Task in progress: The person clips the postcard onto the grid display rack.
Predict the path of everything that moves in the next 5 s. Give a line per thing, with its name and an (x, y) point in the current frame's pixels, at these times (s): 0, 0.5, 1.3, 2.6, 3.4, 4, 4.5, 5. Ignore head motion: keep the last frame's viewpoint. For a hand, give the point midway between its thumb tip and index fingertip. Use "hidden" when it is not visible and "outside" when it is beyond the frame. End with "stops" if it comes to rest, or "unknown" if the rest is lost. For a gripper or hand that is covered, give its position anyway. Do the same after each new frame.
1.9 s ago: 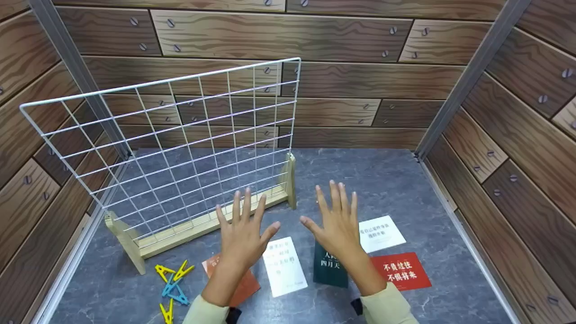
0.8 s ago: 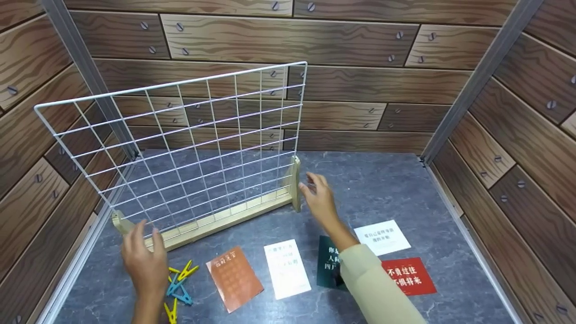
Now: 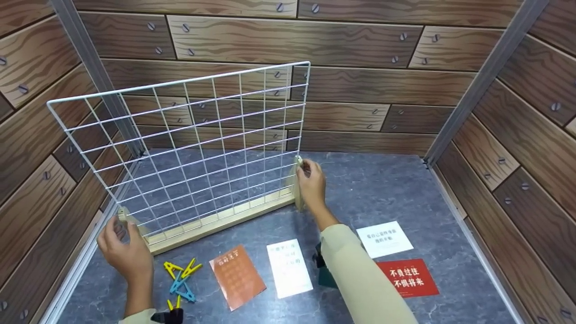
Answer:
white wire grid rack with wooden base: (203, 161) (203, 161) (210, 162) (235, 156) (256, 153) (267, 151) (274, 150) (274, 151)
left hand: (137, 221) (136, 219) (142, 216) (167, 200) (188, 191) (201, 186) (207, 183) (207, 184)
right hand: (308, 169) (308, 169) (316, 173) (339, 181) (356, 184) (367, 185) (373, 187) (373, 187)

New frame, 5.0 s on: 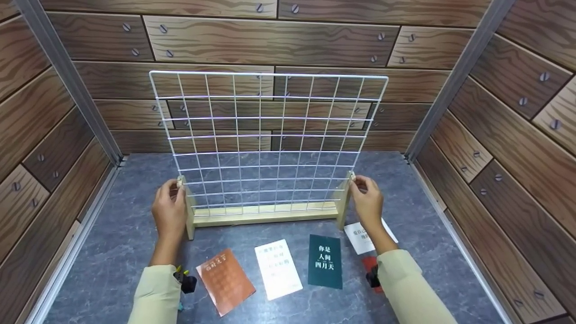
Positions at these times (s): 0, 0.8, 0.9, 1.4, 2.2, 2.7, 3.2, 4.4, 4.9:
orange postcard: (226, 282) (226, 282) (226, 282) (226, 282) (226, 282) (224, 284) (222, 283) (221, 258) (220, 251)
yellow clothespin: (184, 273) (184, 273) (184, 273) (184, 273) (184, 273) (182, 271) (183, 267) (188, 245) (191, 233)
left hand: (192, 188) (174, 235) (176, 241) (187, 260) (194, 271) (199, 271) (202, 268) (202, 244) (206, 230)
right hand: (359, 184) (322, 208) (309, 212) (259, 237) (236, 255) (236, 256) (239, 253) (245, 235) (244, 229)

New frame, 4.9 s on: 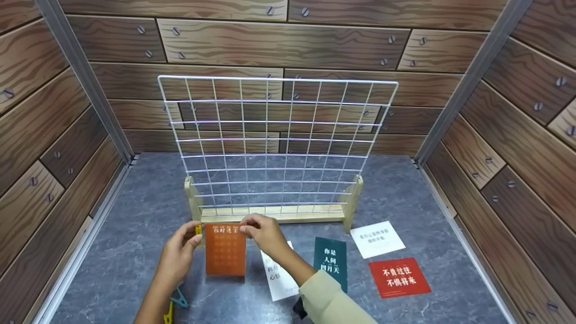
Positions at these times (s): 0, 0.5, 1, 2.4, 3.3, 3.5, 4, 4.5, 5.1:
orange postcard: (226, 250) (226, 241) (223, 218) (214, 153) (211, 128) stops
yellow clothespin: (198, 231) (199, 227) (196, 207) (191, 143) (187, 113) (189, 105) (197, 92) (203, 91) (203, 88)
left hand: (212, 230) (211, 220) (207, 202) (201, 138) (196, 111) (197, 102) (204, 90) (211, 90) (211, 90)
right hand: (250, 230) (249, 221) (245, 199) (237, 133) (237, 111) stops

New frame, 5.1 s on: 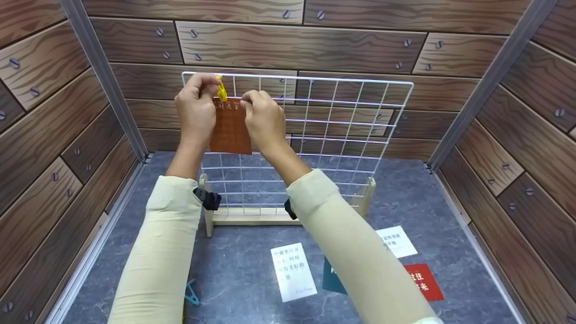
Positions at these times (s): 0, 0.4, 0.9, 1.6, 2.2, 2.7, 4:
left hand: (229, 91) (226, 89) (228, 89) (230, 88) (226, 89) (212, 109) (185, 228)
right hand: (252, 108) (252, 107) (253, 106) (254, 106) (258, 109) (267, 119) (301, 224)

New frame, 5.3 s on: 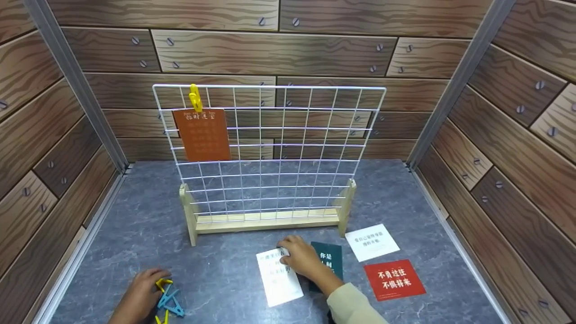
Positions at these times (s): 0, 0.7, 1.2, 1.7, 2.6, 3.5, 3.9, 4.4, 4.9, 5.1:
white postcard with four lines of text: (279, 276) (276, 276) (274, 276) (272, 278) (270, 264) (272, 236) (274, 221) (275, 197) (274, 172) (273, 166)
yellow clothespin: (163, 283) (164, 285) (162, 281) (162, 266) (178, 258) (201, 233) (211, 220) (220, 200) (233, 173) (239, 165)
left hand: (180, 285) (183, 289) (181, 285) (182, 265) (199, 249) (219, 226) (227, 215) (237, 198) (251, 176) (255, 167)
right hand: (287, 254) (291, 255) (288, 254) (289, 252) (292, 242) (294, 217) (297, 201) (298, 180) (299, 155) (298, 147)

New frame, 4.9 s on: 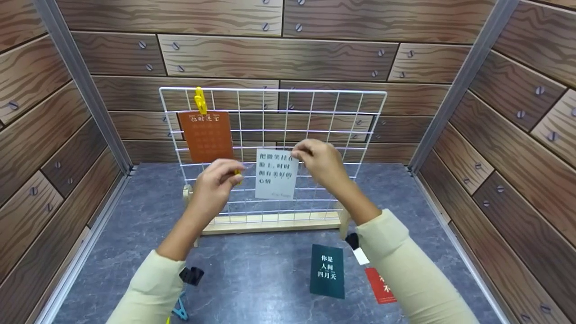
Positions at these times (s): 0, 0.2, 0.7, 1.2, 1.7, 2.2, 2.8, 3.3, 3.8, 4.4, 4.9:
white postcard with four lines of text: (276, 174) (276, 167) (275, 149) (276, 138) stops
yellow clothespin: (237, 174) (243, 166) (249, 140) (258, 119) (265, 106) (269, 101) (272, 100) (275, 102) (276, 104) (276, 100) (277, 97)
left hand: (254, 178) (258, 169) (265, 145) (273, 126) (279, 113) (283, 108) (285, 106) (287, 106) (288, 104) stops
right hand: (301, 158) (301, 150) (299, 133) (299, 122) (298, 117) stops

